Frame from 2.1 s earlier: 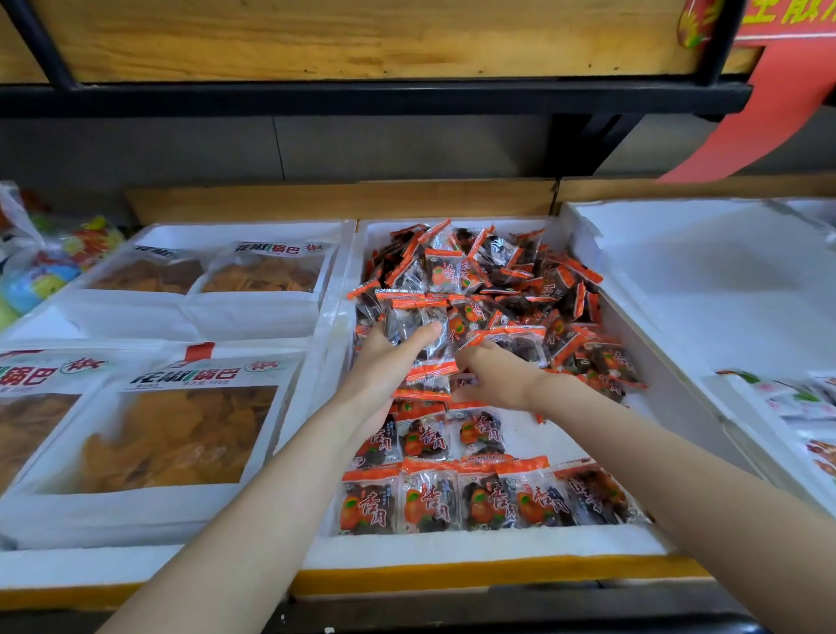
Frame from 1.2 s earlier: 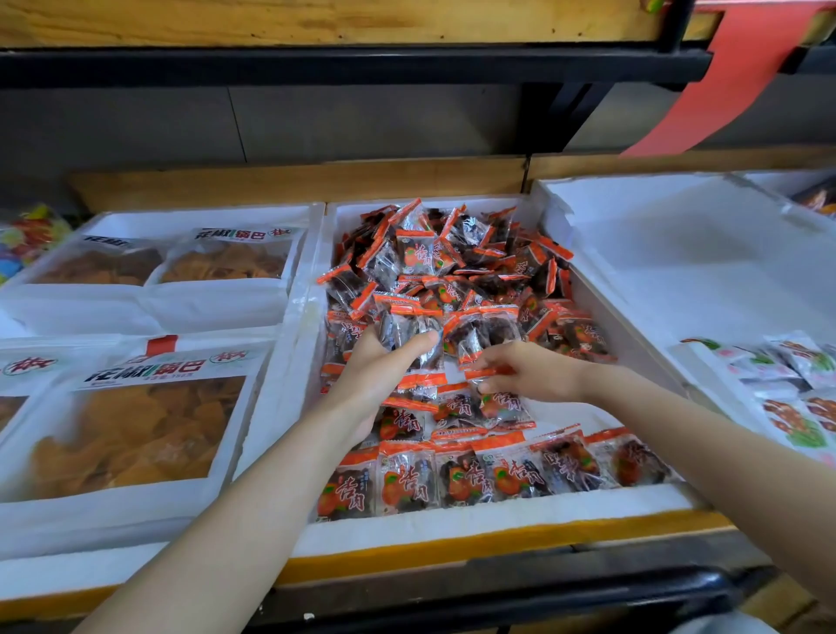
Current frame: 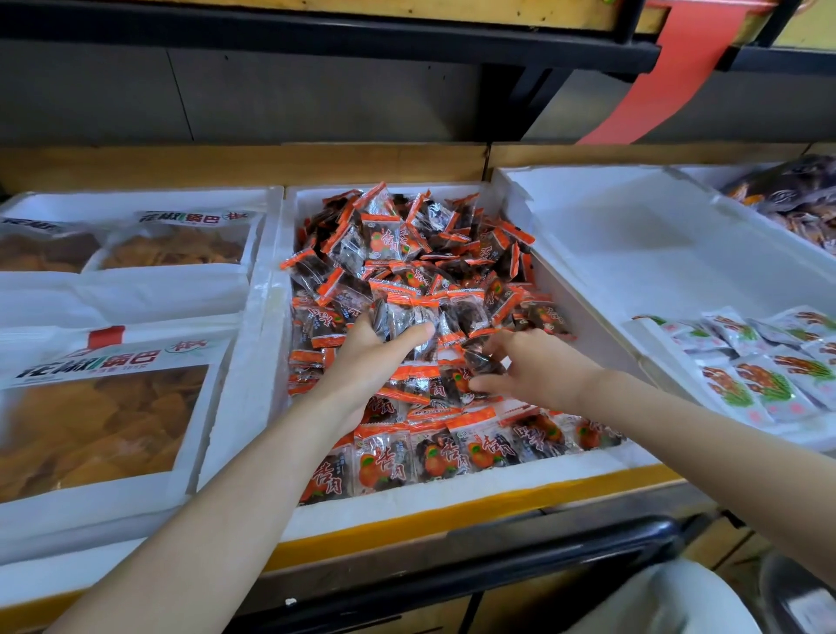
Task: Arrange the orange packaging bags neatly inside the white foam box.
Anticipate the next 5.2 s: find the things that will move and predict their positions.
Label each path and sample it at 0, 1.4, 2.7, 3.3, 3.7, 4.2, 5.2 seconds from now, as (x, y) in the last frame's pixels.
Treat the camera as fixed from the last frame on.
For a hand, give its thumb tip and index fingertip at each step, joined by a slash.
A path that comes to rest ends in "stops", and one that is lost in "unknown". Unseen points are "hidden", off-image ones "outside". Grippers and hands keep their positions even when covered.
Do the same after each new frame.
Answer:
bunch of orange-edged snack packets: (406, 342) (429, 331) (430, 341) (433, 341) (422, 357) (242, 325) (301, 410)
orange-edged snack packet: (483, 362) (482, 303) (556, 381) (556, 381) hidden hidden hidden
orange-edged snack packet: hidden hidden (534, 314) (505, 275) (449, 332) (359, 406) (319, 473)
left hand: (435, 314)/(414, 313) (461, 274)/(452, 304) (445, 284)/(431, 307) (454, 290)/(436, 304) (448, 282)/(434, 296) (245, 269)/(265, 267) (353, 372)/(337, 344)
right hand: (469, 377)/(484, 350) (474, 320)/(481, 326) (546, 345)/(532, 312) (512, 283)/(503, 279) (452, 321)/(444, 303) (359, 383)/(365, 390) (323, 344)/(329, 337)

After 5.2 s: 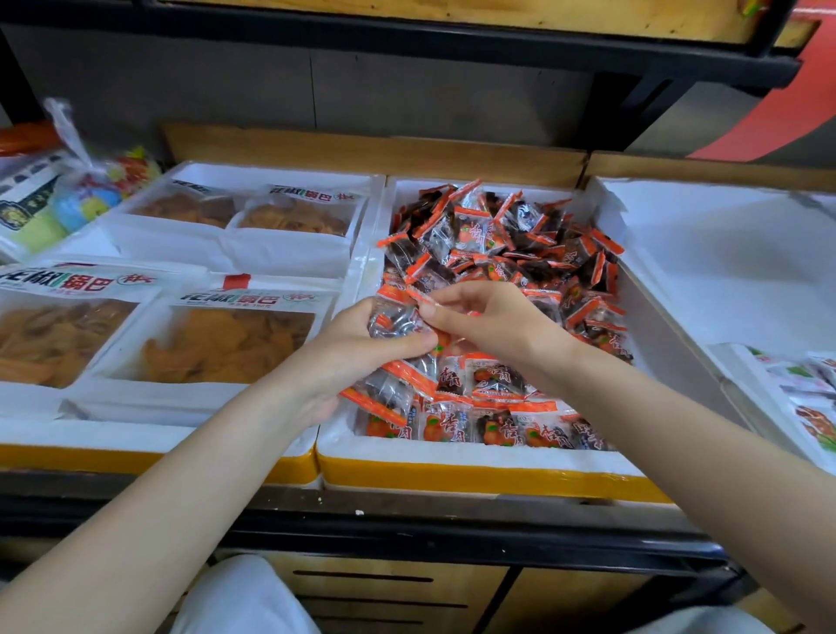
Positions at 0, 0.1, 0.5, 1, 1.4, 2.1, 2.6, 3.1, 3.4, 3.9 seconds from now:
bunch of orange-edged snack packets: (389, 359) (391, 357) (395, 352) (418, 343) (396, 322) (419, 310) (453, 324) (475, 320) (458, 322) (472, 348)
orange-edged snack packet: (415, 337) (441, 351) (451, 308) (474, 363) (450, 404) (445, 417) stops
orange-edged snack packet: hidden hidden hidden hidden hidden (436, 345) (496, 302) (497, 346) (530, 365) (497, 427)
left hand: (438, 334)/(426, 311) (434, 333)/(424, 316) (430, 315)/(429, 315) (467, 345)/(426, 287) (431, 309)/(420, 277) (412, 279)/(409, 271) (448, 297)/(431, 279) (507, 321)/(485, 307) (469, 308)/(466, 293) (469, 327)/(478, 318)
right hand: (417, 307)/(419, 305) (437, 312)/(436, 318) (469, 286)/(475, 296) (460, 372)/(463, 355) (436, 394)/(459, 399) (431, 341)/(443, 327) (486, 309)/(501, 307) (499, 343)/(512, 339) (522, 355)/(567, 363) (489, 379)/(497, 343)

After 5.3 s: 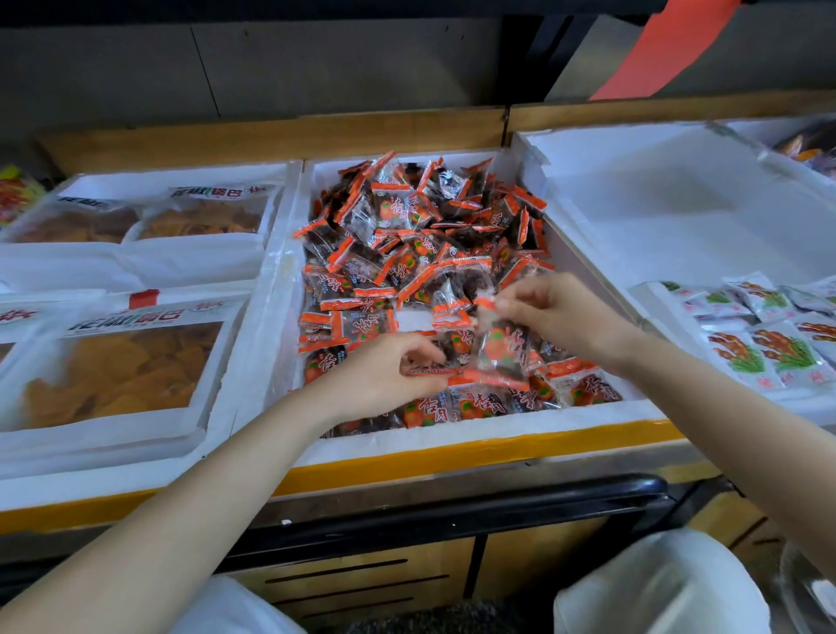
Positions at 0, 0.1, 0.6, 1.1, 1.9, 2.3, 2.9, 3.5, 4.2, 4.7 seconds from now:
bunch of orange-edged snack packets: (438, 375) (433, 399) (423, 408) stops
orange-edged snack packet: (503, 342) (492, 389) (483, 400) stops
handful of orange-edged snack packets: hidden hidden hidden (417, 271) (406, 235) (418, 245) (389, 252) (395, 242) (300, 225) (296, 253)
orange-edged snack packet: hidden hidden hidden (463, 281) (466, 246) (431, 238) hidden hidden hidden hidden
left hand: (451, 382)/(450, 364) (441, 402)/(444, 372) (449, 351)/(444, 324) (430, 288)/(409, 247) (412, 233)/(402, 225) (437, 217)/(432, 225) (407, 230)/(402, 228) (424, 221)/(416, 228) (332, 235)/(331, 227) (333, 252)/(319, 249)
right hand: (485, 312)/(486, 329) (463, 351)/(469, 365) (460, 314)/(455, 305) (457, 307)/(464, 259) (468, 243)/(492, 228) (439, 242)/(449, 232) (447, 266)/(454, 255) (420, 245)/(406, 213) (381, 299)/(378, 289) (358, 336)/(363, 318)

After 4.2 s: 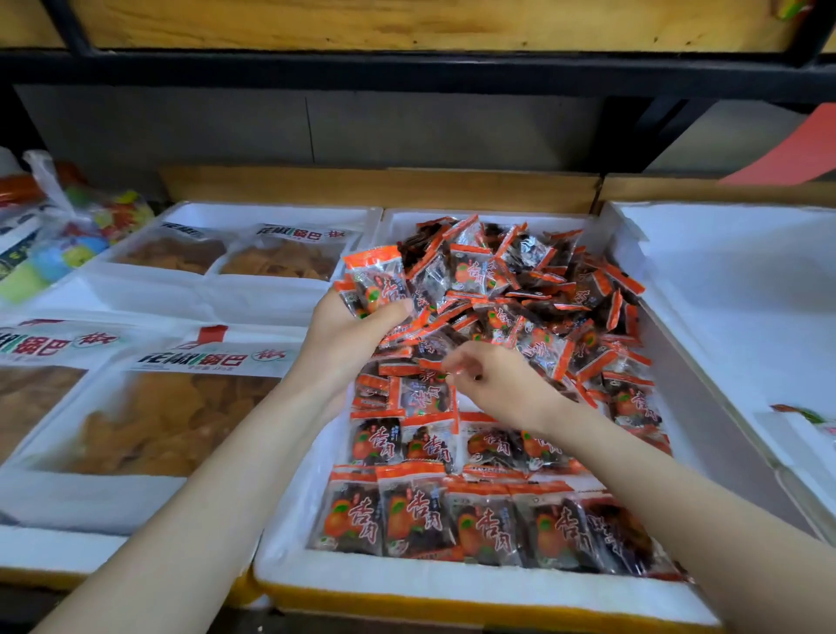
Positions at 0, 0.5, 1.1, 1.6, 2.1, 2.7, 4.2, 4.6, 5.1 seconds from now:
handful of orange-edged snack packets: (376, 290) (366, 317) (330, 301) (336, 305) (342, 307) (349, 321) (384, 339) (400, 363) (398, 378)
orange-edged snack packet: (423, 392) (426, 397) (382, 403) (375, 435) stops
orange-edged snack packet: hidden hidden hidden hidden (404, 350) (381, 323) (424, 428) stops
orange-edged snack packet: hidden hidden hidden hidden hidden hidden hidden (420, 369) (480, 397)
left hand: (407, 304)/(408, 296) (405, 323)/(390, 314) (361, 304)/(353, 300) (368, 307)/(356, 301) (371, 308)/(362, 305) (377, 293)/(392, 306) (420, 343)/(408, 327) (449, 332)/(443, 345) (430, 356)/(417, 339)
right hand: (446, 373)/(443, 360) (414, 408)/(422, 386) (375, 400)/(390, 383) (389, 380)/(397, 356) (398, 352)/(395, 330) (406, 332)/(392, 311) (432, 379)/(440, 371) (420, 355)/(424, 364) (481, 389)/(484, 376)

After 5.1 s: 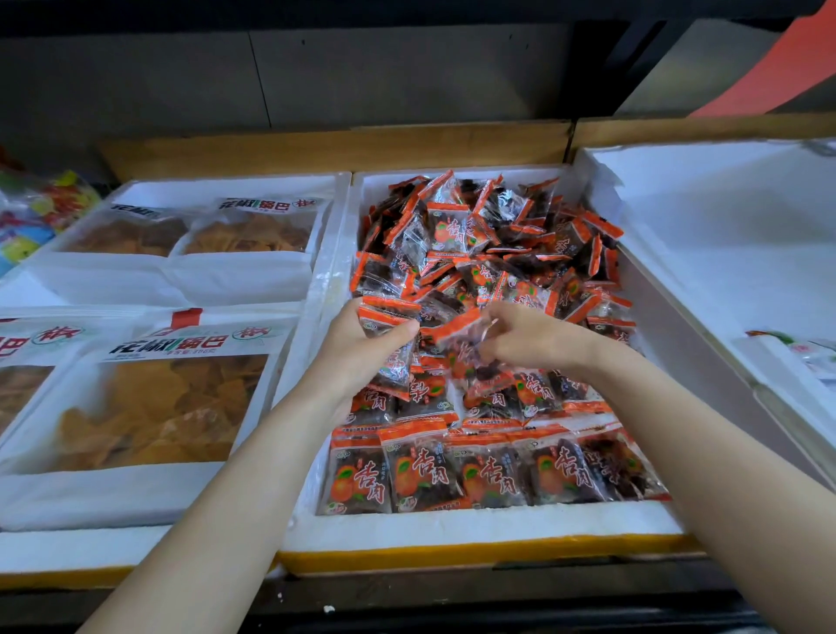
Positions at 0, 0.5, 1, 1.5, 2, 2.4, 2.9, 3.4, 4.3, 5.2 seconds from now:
handful of orange-edged snack packets: (389, 342) (390, 342) (419, 353) (412, 342) (425, 278) (440, 283) (463, 305) (468, 322) (552, 313) (591, 391)
orange-edged snack packet: (473, 353) (483, 392) stops
orange-edged snack packet: hidden hidden (439, 326) (460, 272) (490, 271) (498, 288) (533, 324) (537, 384) (541, 392) (541, 392)
left hand: (420, 317)/(404, 302) (422, 316)/(398, 298) (456, 346)/(441, 320) (415, 288)/(433, 316) (464, 270)/(453, 240) (484, 293)/(465, 239) (485, 316)/(477, 310) (494, 306)/(483, 305) (546, 330)/(545, 314) (497, 321)/(487, 285)
right hand: (473, 346)/(475, 332) (472, 364)/(481, 365) (442, 309)/(440, 336) (495, 254)/(495, 270) (530, 264)/(499, 250) (485, 297)/(492, 275) (522, 321)/(550, 329) (526, 364)/(538, 348) (547, 280)/(546, 284) (535, 322)/(528, 313)

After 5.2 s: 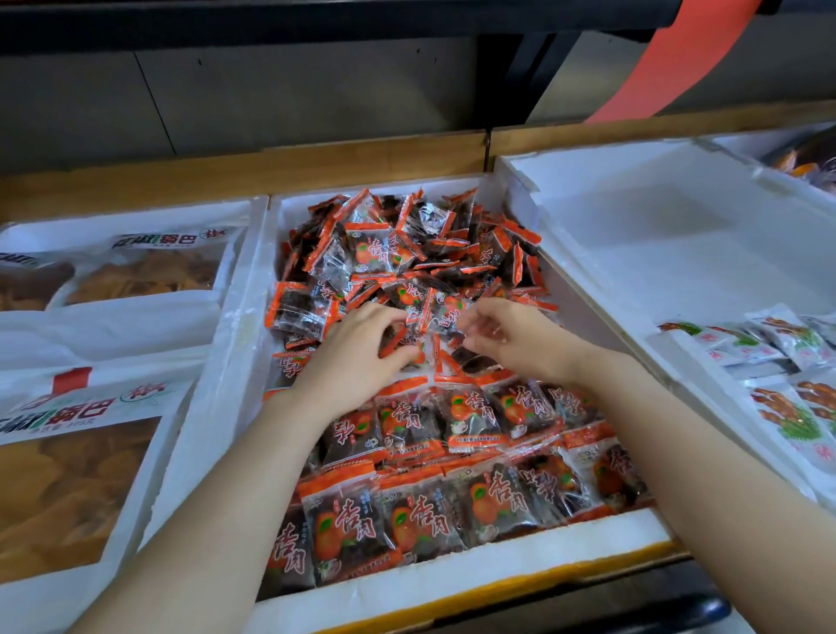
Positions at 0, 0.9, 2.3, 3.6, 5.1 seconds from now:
stack of orange-edged snack packets: (400, 337) (389, 340) (320, 266) (345, 275) (357, 274)
orange-edged snack packet: (451, 316) (441, 291) (360, 254) hidden hidden
orange-edged snack packet: hidden hidden (363, 336) (413, 322) (413, 352)
left hand: (422, 342)/(411, 304) (406, 340)/(398, 328) (330, 262)/(322, 253) (349, 263)/(323, 251) (382, 259)/(336, 251)
right hand: (462, 339)/(455, 329) (435, 293)/(447, 281) (363, 347)/(370, 324) (397, 336)/(415, 292) (418, 355)/(425, 332)

